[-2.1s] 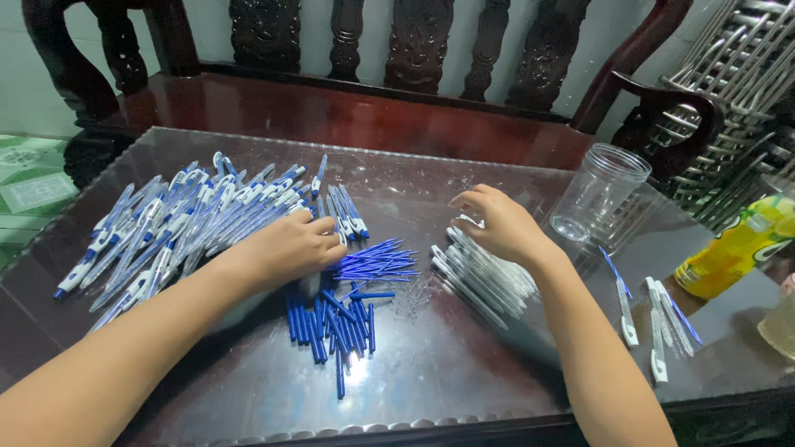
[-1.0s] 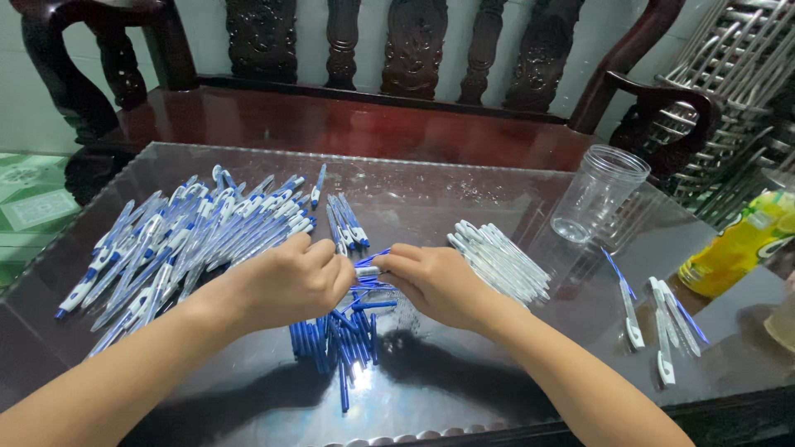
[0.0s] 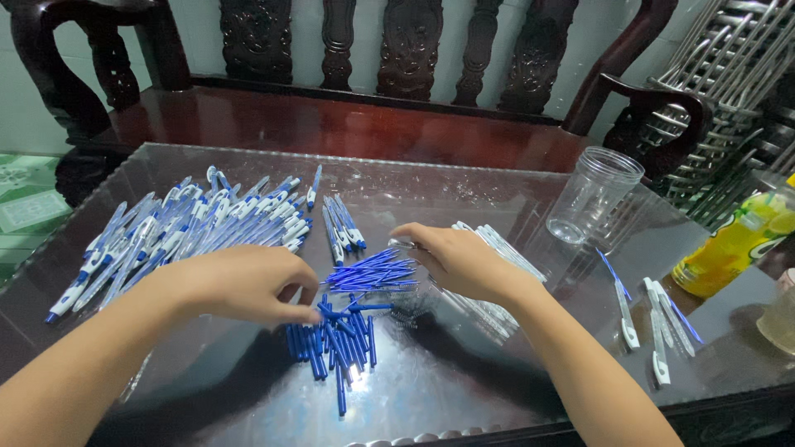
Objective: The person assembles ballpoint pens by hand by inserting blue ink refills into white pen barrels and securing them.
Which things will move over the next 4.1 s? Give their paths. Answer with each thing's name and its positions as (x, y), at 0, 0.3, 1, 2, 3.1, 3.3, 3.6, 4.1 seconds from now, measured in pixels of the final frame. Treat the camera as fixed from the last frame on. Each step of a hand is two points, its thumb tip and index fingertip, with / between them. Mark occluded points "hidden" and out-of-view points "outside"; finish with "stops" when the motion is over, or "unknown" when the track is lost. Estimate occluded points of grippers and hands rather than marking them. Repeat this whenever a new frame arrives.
clear pen with white grip: (404, 245) (413, 258) (423, 263) (467, 234) hidden hidden hidden hidden
clear pen with white grip: (332, 235) (332, 235) (332, 235) (327, 225) (369, 262) (369, 268) (385, 249) (422, 240)
dark blue plastic tube: hidden hidden hidden hidden hidden hidden (363, 249) (327, 310)
left hand: (323, 312)/(305, 311) (351, 270)/(343, 264) (344, 267)/(348, 269) (326, 255)/(336, 259) (344, 265)/(363, 251) (343, 269)/(344, 265) (350, 241)/(338, 268) (322, 299)/(306, 312)
right hand: (416, 252)/(394, 238) (404, 260)/(385, 256) (420, 275)/(401, 265) (480, 244)/(459, 230) (384, 267)/(376, 258) (385, 275)/(374, 272) (404, 254)/(375, 240) (425, 245)/(402, 233)

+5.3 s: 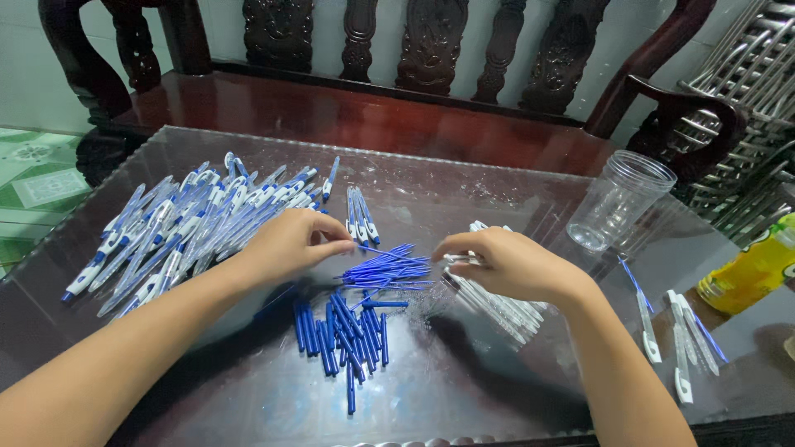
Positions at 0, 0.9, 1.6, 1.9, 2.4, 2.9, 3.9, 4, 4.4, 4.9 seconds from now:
clear pen with white grip: (460, 258) (486, 233) hidden hidden hidden hidden hidden hidden hidden hidden
clear pen with white grip: (352, 215) (357, 202) (397, 276) (385, 277) (442, 237) (451, 237) (488, 274) (492, 272) (496, 234) hidden
clear pen with white grip: (359, 216) (359, 216) (359, 216) (359, 216) (359, 216) (359, 216) (359, 216) (359, 216) (353, 217) (416, 248)
dark blue plastic tube: hidden hidden hidden hidden (353, 245) (348, 322) hidden hidden hidden hidden
thin blue ink refill: hidden hidden hidden hidden (388, 233) (405, 231) hidden hidden hidden hidden
left hand: (349, 246)/(351, 246) (347, 237)/(351, 241) (357, 281)/(371, 265) (354, 269)/(329, 284) (328, 260)/(300, 278) (353, 345)/(323, 324) (339, 244)/(365, 232) (337, 241)/(358, 234) (335, 245)/(340, 247) (393, 256)/(405, 258)
right hand: (453, 266)/(432, 252) (486, 243)/(482, 230) (399, 276)/(385, 266) (396, 281)/(381, 272) (458, 246)/(402, 227) (467, 245)/(419, 230) (482, 283)/(466, 268) (489, 283)/(472, 265) (496, 244)/(487, 230) (407, 270)/(399, 202)

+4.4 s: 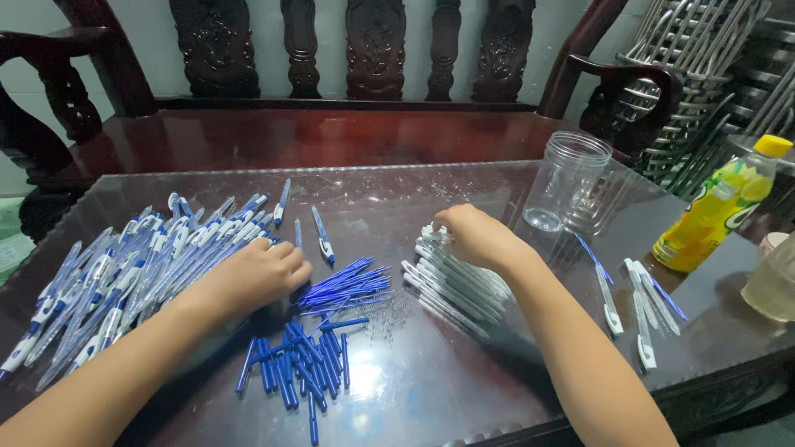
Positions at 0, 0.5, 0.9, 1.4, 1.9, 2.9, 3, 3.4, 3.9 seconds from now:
clear pen with white grip: (299, 242) (327, 270) (327, 264) (348, 261) (377, 245) (376, 262) (392, 262) (393, 267) (400, 268)
dark blue plastic tube: hidden hidden hidden (315, 263) (282, 232) hidden hidden hidden hidden
thin blue ink refill: hidden hidden hidden hidden (333, 241) (338, 264) (340, 264) (338, 288) hidden
left hand: (290, 272)/(296, 274) (327, 278)/(338, 279) (295, 264)/(310, 253) (302, 260)/(282, 297) (254, 246)/(244, 277) (309, 271)/(318, 264) (298, 269)/(312, 261) (328, 296)/(327, 289) (321, 279)/(317, 282)
right hand: (449, 244)/(439, 232) (352, 288)/(328, 224) (359, 266)/(360, 258) (369, 263)/(328, 253) (412, 248)/(352, 237) (393, 260)/(350, 253) (410, 260)/(370, 258) (406, 262)/(376, 265) (407, 261)/(375, 264)

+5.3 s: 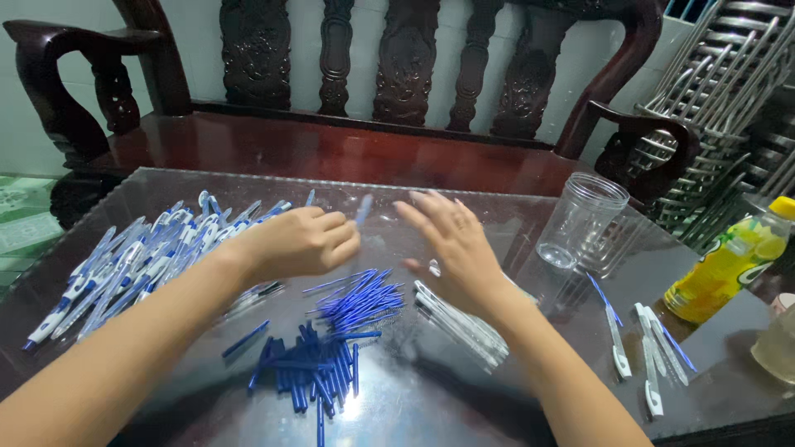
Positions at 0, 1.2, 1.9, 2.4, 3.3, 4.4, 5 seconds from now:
clear pen with white grip: (359, 223) (365, 268) (407, 267) (413, 287) (455, 257) hidden hidden
clear pen with white grip: hidden hidden hidden hidden (245, 279) (358, 300) (389, 278)
dark blue plastic tube: hidden (329, 267) (301, 339) hidden hidden hidden hidden
thin blue ink refill: hidden hidden (372, 262) (339, 281) hidden hidden hidden
left hand: (347, 243)/(342, 246) (310, 258)/(290, 297) (294, 338)/(275, 329) (316, 285)/(312, 286) (248, 299)/(230, 286) (338, 299)/(338, 297) (321, 281)/(307, 297)
right hand: (406, 265)/(397, 205) (401, 281)/(352, 260) (418, 273)/(375, 260) (415, 290)/(384, 286) (460, 271)/(447, 258) (372, 301)/(350, 296) (394, 281)/(367, 275)

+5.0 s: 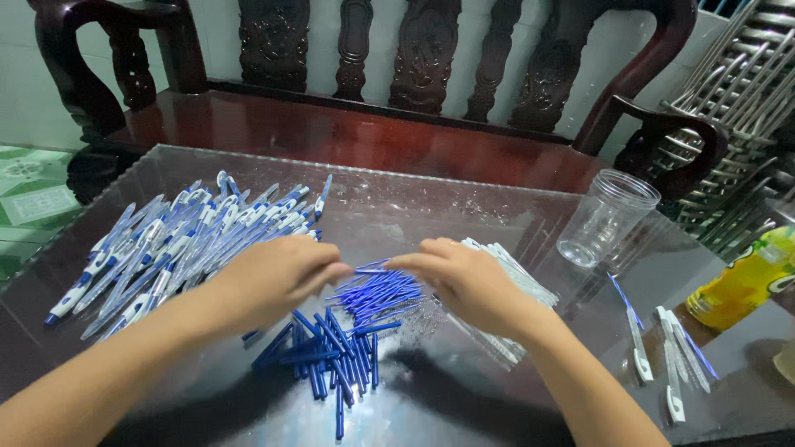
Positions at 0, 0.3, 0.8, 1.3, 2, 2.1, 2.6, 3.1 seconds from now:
clear pen with white grip: (416, 269) (435, 256) (423, 283) (440, 275) (482, 253) (480, 254) (472, 250) hidden
clear pen with white grip: hidden hidden hidden hidden hidden hidden (268, 241) (387, 248)
dark blue plastic tube: (365, 271) (331, 316) hidden hidden hidden hidden hidden hidden
left hand: (346, 269)/(329, 284) (319, 309)/(311, 308) (362, 305)/(361, 289) (345, 281)/(342, 282) (281, 258)/(276, 236) (284, 261)/(274, 244) (291, 271)/(276, 249) (357, 263)/(353, 258)
right hand: (421, 272)/(393, 264) (440, 252)/(412, 244) (412, 285)/(400, 285) (433, 281)/(412, 274) (484, 262)/(476, 253) (482, 263)/(476, 256) (466, 256)/(465, 244) (401, 265)/(386, 238)

